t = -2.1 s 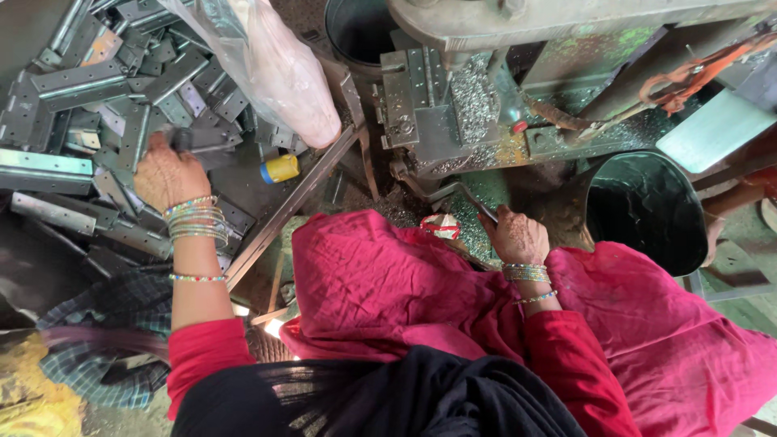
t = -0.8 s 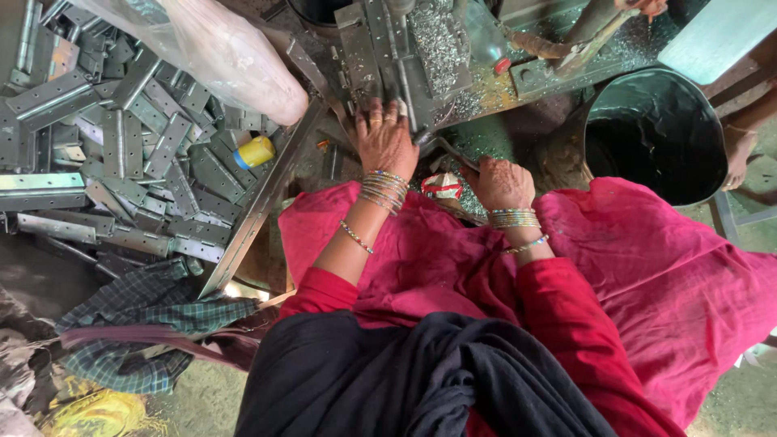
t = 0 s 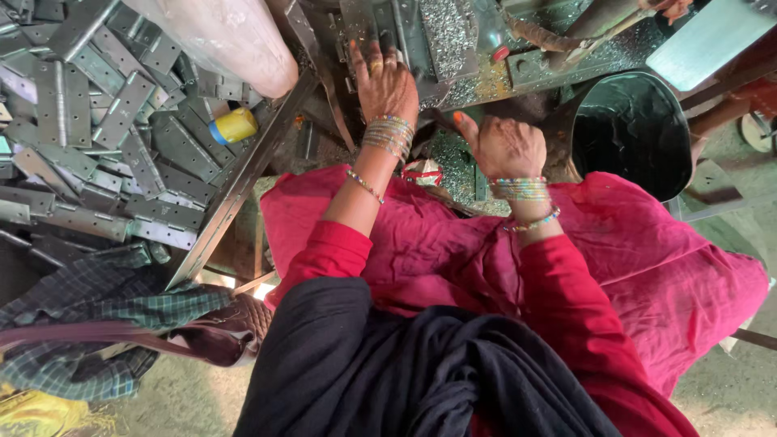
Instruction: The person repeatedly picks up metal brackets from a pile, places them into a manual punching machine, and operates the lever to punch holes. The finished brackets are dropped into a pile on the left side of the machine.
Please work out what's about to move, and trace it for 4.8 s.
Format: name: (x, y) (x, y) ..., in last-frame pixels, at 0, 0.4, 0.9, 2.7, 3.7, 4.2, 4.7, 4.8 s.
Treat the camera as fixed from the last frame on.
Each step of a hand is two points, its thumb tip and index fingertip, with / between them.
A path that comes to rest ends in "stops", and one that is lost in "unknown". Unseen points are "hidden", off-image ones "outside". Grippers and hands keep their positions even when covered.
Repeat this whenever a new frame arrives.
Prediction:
bent metal machine lever: (444, 124) (446, 135) (448, 131) (451, 141) (440, 137) (459, 130) (450, 154) (451, 154)
steel hinge bracket: (396, 42) (393, 34) (391, 9) hidden (385, 25) outside (414, 75) (420, 52)
left hand: (405, 79)/(396, 69) (399, 71)/(391, 55) (388, 40)/(383, 30) (378, 20)/(374, 17) (377, 17)/(370, 13) (395, 24)/(393, 18) (429, 106)/(427, 77) (436, 80)/(435, 50)
right hand: (466, 132)/(493, 156) (467, 138)/(489, 161) (466, 139)/(489, 162) (464, 143)/(492, 167) (459, 138)/(484, 162) (474, 152)/(496, 166) (471, 164)/(493, 175) (469, 163)/(493, 175)

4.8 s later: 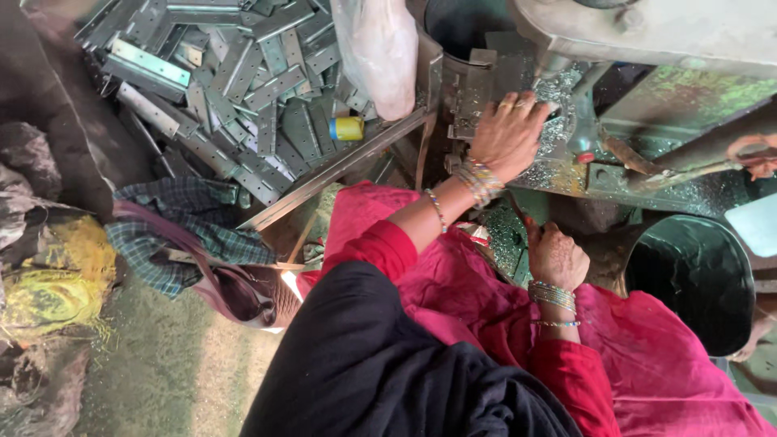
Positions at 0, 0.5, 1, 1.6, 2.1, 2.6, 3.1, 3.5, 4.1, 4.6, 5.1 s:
bent metal machine lever: (516, 208) (533, 192) (536, 195) (530, 193) (532, 199) (530, 200) (519, 195) (517, 208) (527, 211) stops
steel hinge bracket: (524, 113) (517, 128) (520, 100) (520, 90) (518, 87) (519, 87) (521, 85) (524, 83) stops
steel hinge bracket: hidden hidden hidden hidden hidden hidden hidden hidden hidden (254, 104) (278, 103)
left hand: (528, 140)/(537, 115) (501, 147)/(498, 132) (507, 114)/(507, 97) (500, 126)/(499, 107) (501, 120)/(498, 105) (502, 104)/(500, 98) (495, 83)/(492, 79) (496, 81)/(492, 79) (327, 129)/(320, 106) (273, 110)/(257, 90) (285, 126)/(276, 108)
right hand: (530, 220)/(548, 240) (534, 205)/(554, 221) (530, 209)/(556, 223) (526, 215)/(546, 226) (519, 217)/(545, 233) (519, 219)/(542, 237) (515, 217)/(542, 235) (516, 222)/(541, 236) (542, 224)/(559, 236) stops

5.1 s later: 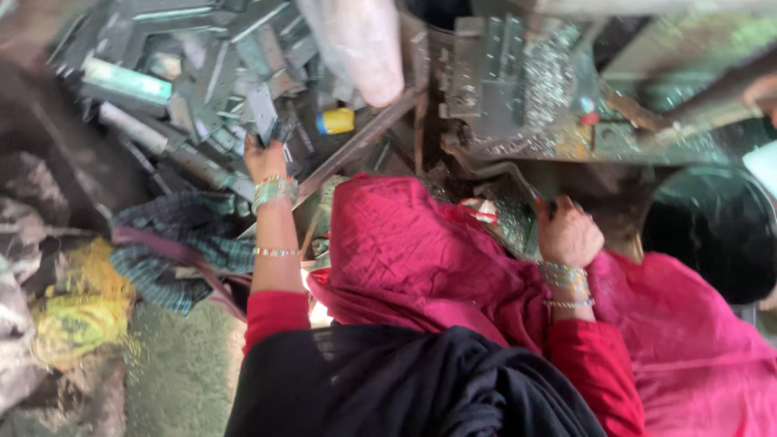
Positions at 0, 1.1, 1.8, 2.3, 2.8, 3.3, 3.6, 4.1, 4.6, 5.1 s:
bent metal machine lever: (526, 186) (543, 192) (533, 165) (531, 168) (530, 170) (528, 175) (539, 197) (554, 189) (533, 194) (543, 195)
steel hinge bracket: (263, 115) (492, 159) (499, 98) (498, 85) (494, 79) (494, 71) (498, 59) (526, 138) (497, 103) (506, 107)
left hand: (274, 136)/(263, 121) (462, 162)/(469, 143) (502, 125)/(498, 104) (499, 113)/(492, 104) (495, 103)/(490, 92) (491, 86)/(487, 76) (486, 80)/(488, 62) (505, 159)/(513, 139) (498, 124)/(492, 100) (502, 150)/(496, 119)
right hand: (538, 199)/(556, 210) (544, 203)/(565, 178) (546, 186)/(567, 192) (538, 192)/(569, 197) (536, 192)/(565, 200) (535, 204)/(563, 211) (530, 219)/(550, 228) (546, 204)/(569, 212) (532, 211)/(551, 221) (538, 204)/(570, 216)

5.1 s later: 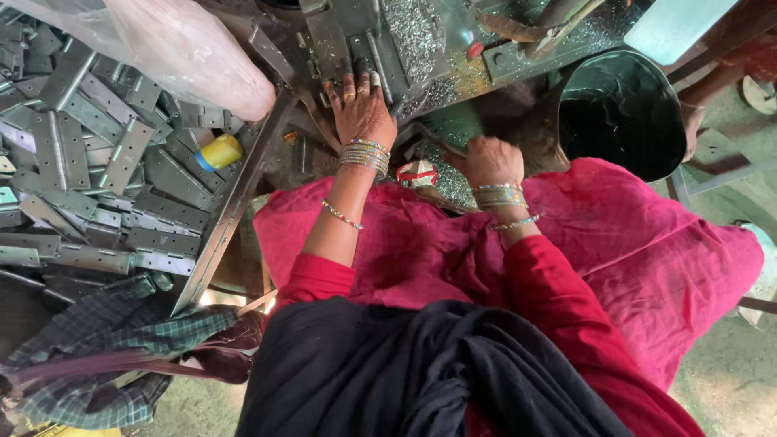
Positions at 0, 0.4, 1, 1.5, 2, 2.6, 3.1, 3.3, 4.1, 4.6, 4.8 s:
bent metal machine lever: (441, 143) (428, 131) (437, 137) (429, 134) (427, 128) (459, 132) (449, 134) (451, 142) (449, 144) (448, 135) (451, 148)
steel hinge bracket: (375, 67) (365, 60) (353, 43) (358, 43) (360, 50) (383, 46) (379, 46) (376, 58) hidden hidden hidden
left hand: (389, 111)/(371, 82) (386, 110)/(366, 83) (364, 75)/(352, 58) (369, 76)/(356, 66) (368, 82)/(355, 72) (377, 88)/(374, 77) (371, 84)/(367, 58) (364, 80)/(359, 62) (363, 58)/(362, 36) (366, 46)/(362, 31) (354, 32)/(350, 15)
right hand: (439, 154)/(472, 154) (437, 154)/(470, 154) (436, 150)/(470, 154) (432, 145)/(467, 148) (436, 144)/(466, 149) (458, 151)/(480, 158) (447, 152)/(473, 162) (443, 165)/(475, 168) (448, 160)/(481, 167) (448, 153)/(477, 158) (451, 163)/(481, 169)

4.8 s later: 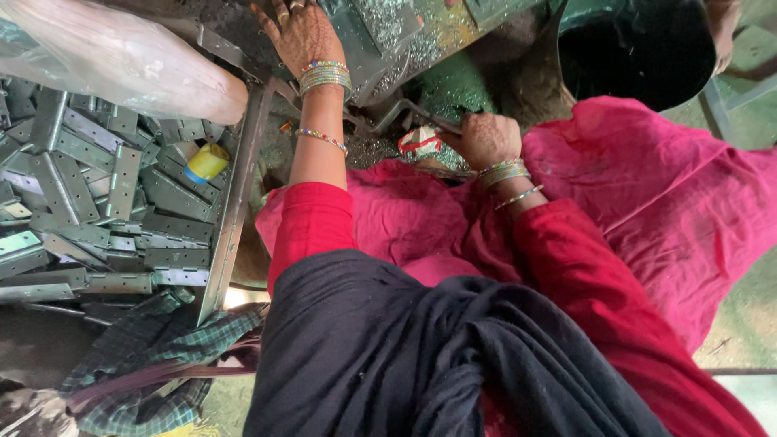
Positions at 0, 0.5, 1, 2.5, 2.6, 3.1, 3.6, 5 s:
bent metal machine lever: (432, 119) (410, 127) (415, 125) (435, 100) (435, 100) (423, 110) stops
steel hinge bracket: hidden hidden (91, 197) (409, 105) (390, 98) (359, 62) (347, 40) (336, 21)
left hand: (316, 13)/outside (298, 138)/(283, 115) (135, 179)/(78, 170) (374, 123)/(378, 101) (366, 106)/(363, 84) (377, 103)/(355, 71) (361, 77)/(348, 61) (356, 56)/(343, 42)
right hand: (437, 135)/(470, 136) (434, 132)/(451, 125) (445, 129)/(460, 125) (445, 114)/(436, 80) (448, 113)/(448, 79) (441, 128)/(459, 115) (433, 140)/(466, 137) (435, 128)/(471, 128)

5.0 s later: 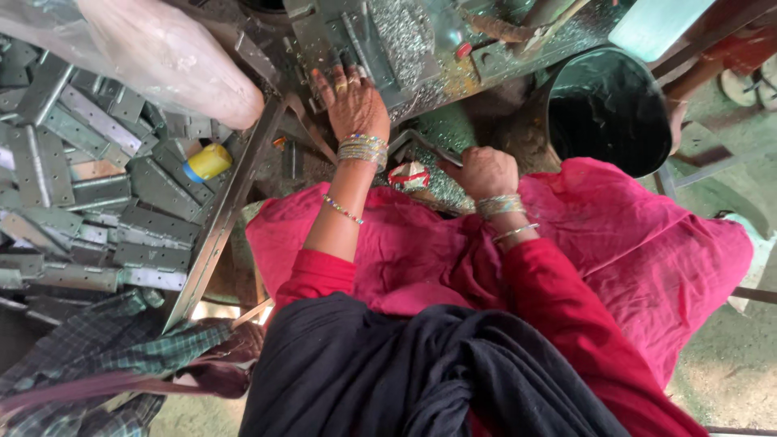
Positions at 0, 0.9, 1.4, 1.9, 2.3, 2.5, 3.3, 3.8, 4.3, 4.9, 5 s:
bent metal machine lever: (435, 149) (434, 147) (435, 154) (438, 160) (435, 148) (443, 166) (440, 145) (440, 153) (426, 143) (434, 154) (434, 143)
steel hinge bracket: (357, 49) (358, 38) (355, 32) (339, 18) (353, 30) (386, 111) (371, 75) (368, 55) (353, 45) (351, 30) (351, 15)
left hand: (371, 84)/(360, 69) (363, 74)/(356, 56) (357, 72)/(353, 57) (346, 45)/(342, 38) (360, 77)/(356, 51) (404, 163)/(388, 124) (380, 113)/(365, 80) (374, 87)/(366, 73) (366, 88)/(357, 83) (357, 60)/(350, 42) (357, 56)/(352, 49)
right hand: (436, 162)/(469, 168) (435, 160)/(467, 161) (435, 169)/(467, 171) (435, 170)/(466, 174) (440, 169)/(465, 158) (443, 172)/(466, 164) (440, 163)/(461, 153) (436, 164)/(462, 161) (436, 163)/(465, 160) (438, 173)/(466, 168) (439, 172)/(463, 169)

